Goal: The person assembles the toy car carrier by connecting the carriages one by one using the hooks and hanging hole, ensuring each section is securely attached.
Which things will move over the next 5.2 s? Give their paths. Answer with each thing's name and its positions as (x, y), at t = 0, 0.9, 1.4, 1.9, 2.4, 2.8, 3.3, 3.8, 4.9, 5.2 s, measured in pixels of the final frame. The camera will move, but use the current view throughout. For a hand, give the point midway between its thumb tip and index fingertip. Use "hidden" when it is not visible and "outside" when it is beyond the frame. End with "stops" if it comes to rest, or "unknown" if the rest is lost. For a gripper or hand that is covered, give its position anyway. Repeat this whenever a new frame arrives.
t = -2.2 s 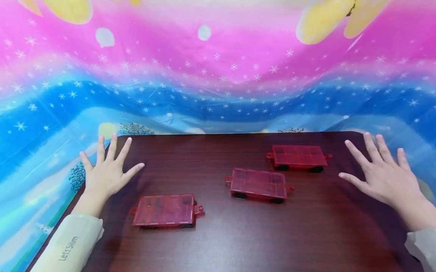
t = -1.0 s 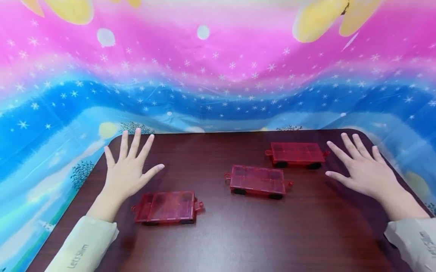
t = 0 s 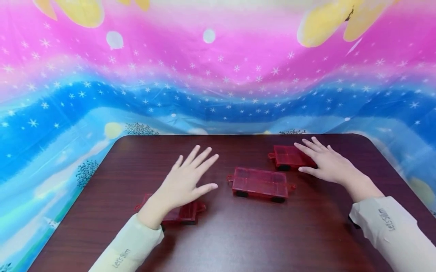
translucent red toy carriage: (297, 157) (297, 157) (298, 156) (299, 158) (311, 162) (318, 168) (320, 177) (314, 181) stops
left hand: (219, 171) (253, 183) (256, 182) (254, 183) (253, 183) (252, 183) (252, 183) (252, 183) (252, 183) (248, 183)
right hand: (299, 157) (292, 158) (293, 158) (295, 161) (307, 166) (316, 172) (318, 182) (313, 186) stops

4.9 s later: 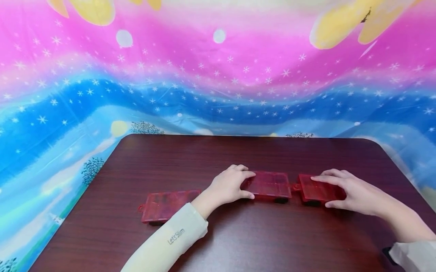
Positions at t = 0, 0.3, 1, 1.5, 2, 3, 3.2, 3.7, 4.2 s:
translucent red toy carriage: (171, 207) (171, 207) (171, 207) (171, 207) (173, 207) (178, 201) (180, 199) (187, 193) (194, 190)
left hand: (258, 186) (254, 186) (228, 179) (200, 185) (194, 205) (200, 201) (202, 198) (208, 192) (215, 190)
right hand: (321, 194) (321, 193) (308, 182) (279, 176) (259, 182) (257, 189) stops

